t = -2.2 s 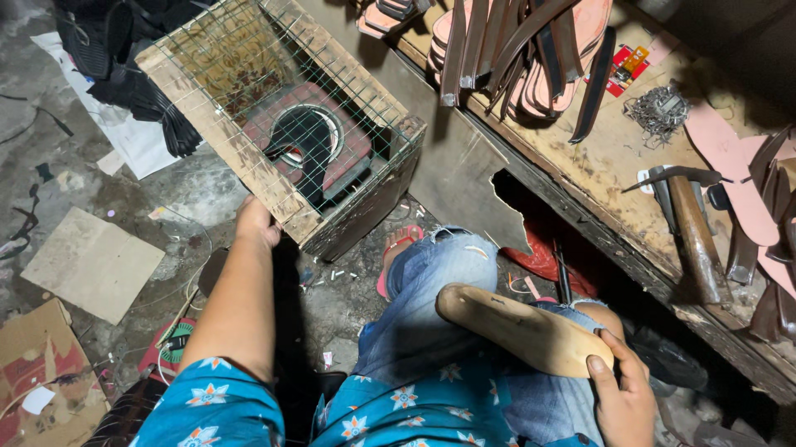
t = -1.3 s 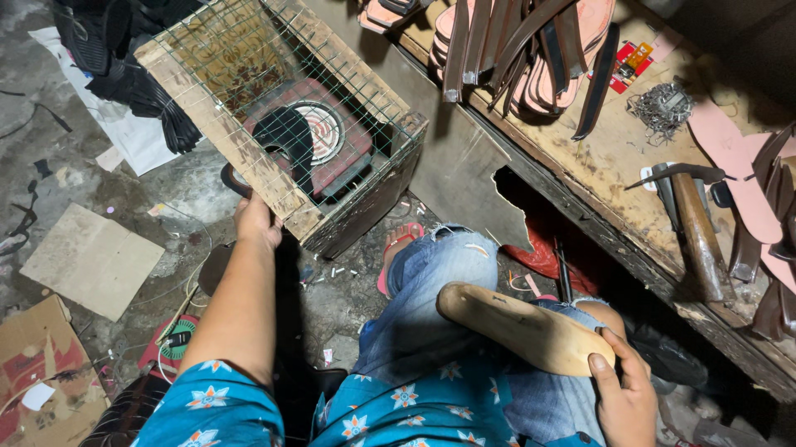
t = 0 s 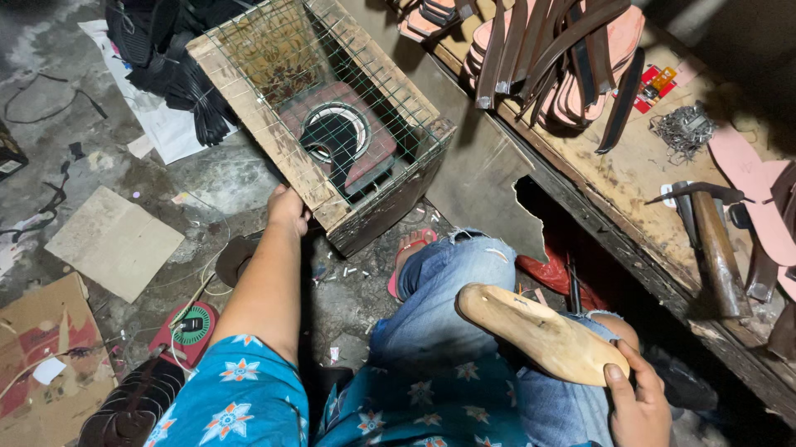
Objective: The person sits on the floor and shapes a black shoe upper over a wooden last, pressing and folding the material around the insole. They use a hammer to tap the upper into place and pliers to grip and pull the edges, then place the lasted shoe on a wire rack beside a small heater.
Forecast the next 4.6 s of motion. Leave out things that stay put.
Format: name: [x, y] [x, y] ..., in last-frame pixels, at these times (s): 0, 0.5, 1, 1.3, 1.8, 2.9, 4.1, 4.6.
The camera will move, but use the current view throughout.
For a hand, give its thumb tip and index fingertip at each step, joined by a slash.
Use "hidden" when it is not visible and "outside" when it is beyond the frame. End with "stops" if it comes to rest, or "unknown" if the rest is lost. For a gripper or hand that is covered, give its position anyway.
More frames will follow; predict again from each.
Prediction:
wooden shoe last with pink insole: [542, 334] [543, 335] [551, 345] [554, 338] [554, 338] [554, 335] [594, 361] [589, 361]
black shoe upper: [331, 147] [295, 161] [410, 187] [610, 338] [631, 345] [575, 347] [600, 372] [598, 371]
left hand: [309, 157]/[307, 162] [281, 168]/[274, 179] [358, 278]/[360, 228] [522, 353]/[523, 309] [565, 340]/[562, 303] [502, 296]/[491, 301] [537, 314]/[530, 319] [532, 320]/[524, 314]
right hand: [607, 358]/[615, 334] [609, 365]/[621, 341] [647, 373]/[647, 335] [691, 382]/[674, 361] [723, 391]/[709, 376] [650, 374]/[647, 378] [682, 410]/[685, 412] [683, 411]/[683, 413]

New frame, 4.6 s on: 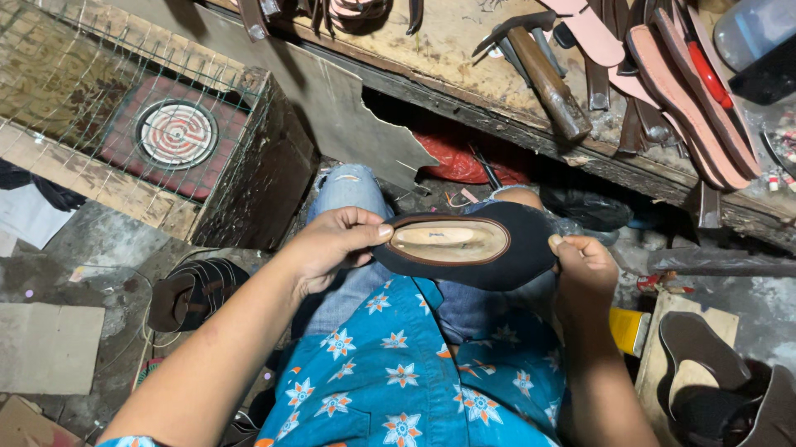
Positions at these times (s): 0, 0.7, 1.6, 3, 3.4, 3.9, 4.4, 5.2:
wooden shoe last with pink insole: [453, 242] [488, 322] [410, 213] [388, 198] [402, 214] [390, 221] [386, 226] [329, 193]
black shoe upper: [470, 246] [499, 258] [401, 177] [401, 220] [402, 189] [390, 205] [381, 208] [339, 183]
left hand: [384, 231]/[382, 229] [470, 265]/[478, 223] [374, 89]/[377, 88] [398, 218]/[377, 181] [460, 274]/[445, 227] [405, 248]/[395, 175] [391, 249]/[409, 199] [322, 193]/[319, 153]
right hand: [557, 242]/[559, 244] [552, 143]/[556, 143] [490, 163]/[468, 162] [447, 222]/[419, 201] [451, 219]/[448, 200] [428, 206]/[408, 188] [420, 194]/[417, 184] [517, 124]/[534, 96]

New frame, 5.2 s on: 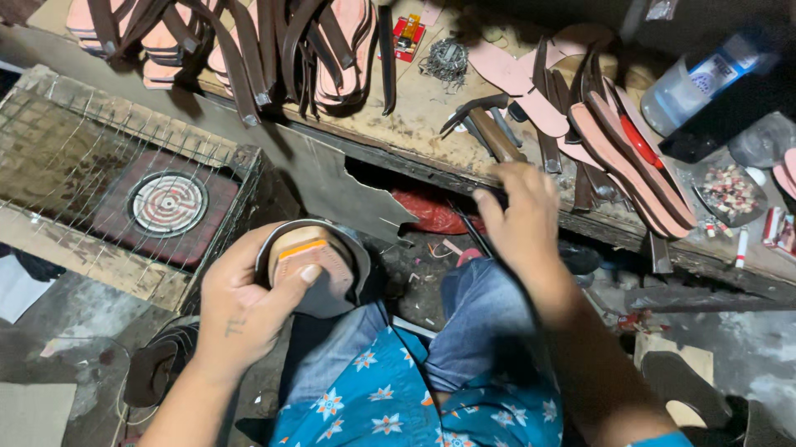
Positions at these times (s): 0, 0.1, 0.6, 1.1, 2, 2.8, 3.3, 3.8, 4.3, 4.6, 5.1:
wooden shoe last with pink insole: [317, 271] [309, 270] [312, 257] [306, 235] [314, 236] [362, 271] [386, 283] [360, 257] [358, 246] [326, 225] [303, 239]
black shoe upper: [326, 261] [316, 259] [317, 248] [305, 229] [312, 230] [386, 274] [409, 292] [402, 265] [372, 226] [330, 218] [310, 232]
wooden-handled hammer: [495, 134] [497, 140] [542, 105] [542, 122] stops
grey-handled pliers: [498, 128] [498, 128] [498, 128] [498, 128] [531, 275] [485, 317] [511, 336] [466, 291] [407, 252] [363, 241] [399, 218]
left hand: [311, 271]/[309, 236] [302, 268]/[296, 233] [307, 253]/[300, 221] [292, 212]/[285, 184] [313, 227]/[299, 192] [425, 313]/[436, 264] [459, 342]/[477, 296] [423, 289]/[426, 245] [378, 246]/[367, 205] [321, 243]/[314, 195] [302, 244]/[290, 208]
right hand: [479, 196]/[491, 173] [497, 180]/[519, 155] [532, 128]/[565, 124] [490, 160]/[523, 144] [532, 273]/[536, 260] [496, 366]/[479, 321] [529, 383]/[513, 337] [467, 324]/[478, 298] [416, 284]/[430, 254] [354, 260]/[372, 237] [394, 258]/[407, 245]

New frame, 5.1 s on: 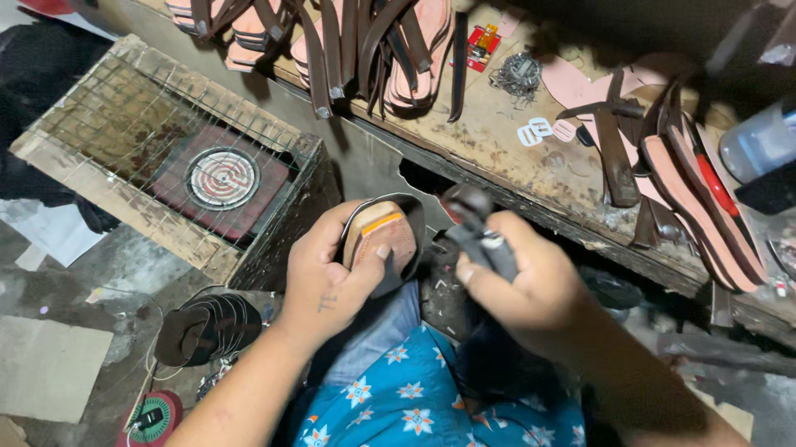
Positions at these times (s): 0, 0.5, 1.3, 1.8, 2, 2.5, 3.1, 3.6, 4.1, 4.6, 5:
wooden shoe last with pink insole: [381, 242] [369, 243] [441, 300] [366, 221] [359, 216] [423, 269] [412, 325] [409, 353] [382, 265] [377, 251] [401, 242]
black shoe upper: [388, 236] [376, 237] [439, 291] [366, 219] [361, 212] [421, 261] [430, 341] [408, 308] [370, 239] [362, 228] [403, 254]
grey-handled pliers: [479, 236] [495, 266] [503, 297] [476, 264] [456, 279] [503, 232] [494, 246] [460, 223] [463, 256] [486, 293] [483, 272]
left hand: [380, 247]/[372, 210] [356, 216]/[353, 178] [441, 316]/[446, 255] [340, 180]/[342, 162] [329, 168]/[333, 155] [424, 284]/[423, 248] [408, 277]/[456, 234] [406, 274]/[413, 248] [337, 172]/[341, 169] [322, 171]/[323, 169] [422, 245]/[393, 228]
right hand: [468, 274]/[480, 263] [481, 285]/[475, 271] [470, 291]/[493, 261] [458, 280]/[462, 263] [441, 294]/[443, 278] [460, 273]/[472, 225] [473, 296]/[449, 245] [435, 267]/[441, 235] [438, 247]/[432, 237] [463, 282]/[458, 272] [455, 261]/[444, 231]

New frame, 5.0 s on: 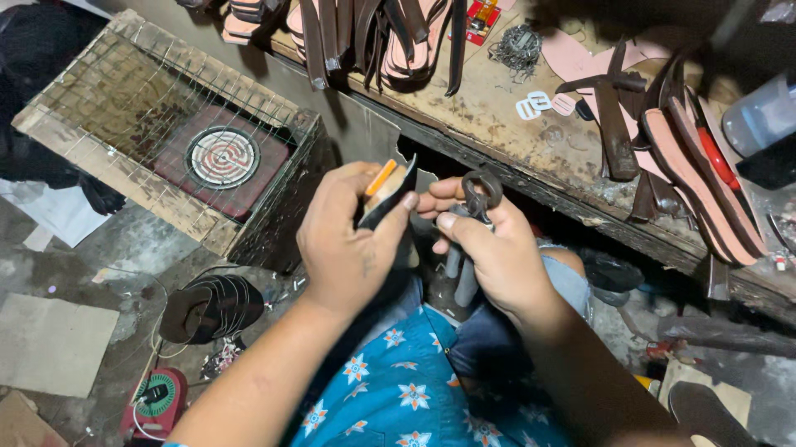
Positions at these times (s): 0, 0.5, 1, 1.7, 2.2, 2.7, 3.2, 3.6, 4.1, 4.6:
wooden shoe last with pink insole: [388, 192] [440, 236] [417, 229] [413, 240] [433, 252] [431, 224] [396, 198] [380, 197] [388, 220] [380, 220]
black shoe upper: [391, 205] [434, 219] [417, 229] [437, 247] [453, 268] [461, 228] [416, 179] [390, 172] [391, 195] [371, 203]
grey-handled pliers: [473, 230] [529, 209] [530, 227] [522, 305] [536, 336] [496, 260] [431, 204] [395, 188] [405, 221] [388, 226]
left hand: [409, 196]/[380, 178] [486, 279]/[474, 245] [430, 227]/[434, 193] [468, 299]/[486, 243] [498, 326]/[523, 280] [461, 248]/[468, 207] [398, 201]/[407, 153] [369, 167]/[375, 147] [382, 209]/[399, 168] [366, 199]/[367, 185]
right hand: [444, 217]/[434, 189] [485, 238]/[500, 191] [487, 220]/[494, 212] [531, 358]/[497, 301] [554, 381]/[547, 337] [498, 290]/[510, 262] [419, 216]/[445, 200] [389, 199]/[412, 184] [421, 262]/[434, 239] [398, 265]/[408, 247]

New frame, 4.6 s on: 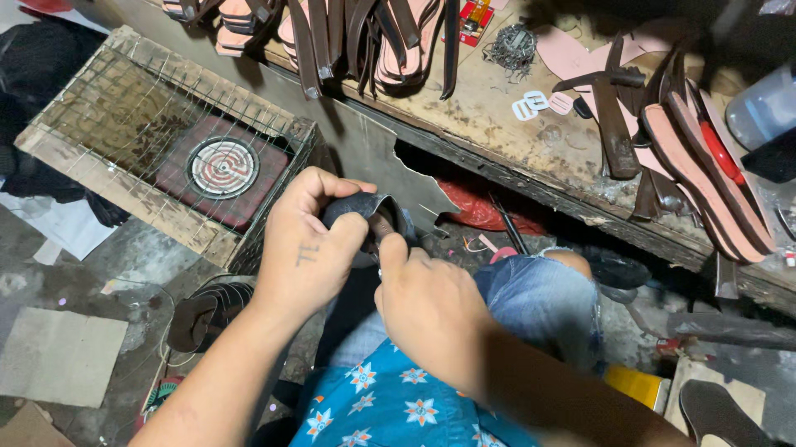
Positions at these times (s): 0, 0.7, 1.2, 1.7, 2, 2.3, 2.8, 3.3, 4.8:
wooden shoe last with pink insole: [371, 233] [368, 197] [371, 197] [383, 205] [384, 213] [383, 216] [436, 272] [467, 285] [386, 294]
black shoe upper: [361, 217] [368, 193] [370, 195] [380, 193] [389, 198] [391, 199] [447, 277] [479, 300] [449, 262]
wooden-handled hammer: [613, 124] [613, 124] [606, 99] [522, 185] [491, 208] [482, 236] [577, 292] [636, 346] hidden
grey-handled pliers: [383, 236] [530, 144] [536, 156] stops
left hand: [356, 213]/[356, 199] [346, 179]/[341, 150] [348, 183]/[346, 152] [364, 193]/[366, 164] [377, 209]/[379, 178] [377, 215]/[380, 173] [478, 255]/[499, 232] [522, 274]/[529, 271] [494, 308]/[466, 237]
right hand: [392, 277]/[401, 259] [520, 162]/[547, 117] [595, 121]/[628, 108] [493, 231]/[495, 211] [470, 242]/[464, 216] [462, 249]/[474, 223] [549, 295]/[555, 289] [592, 334]/[600, 339] [485, 266]/[485, 247]

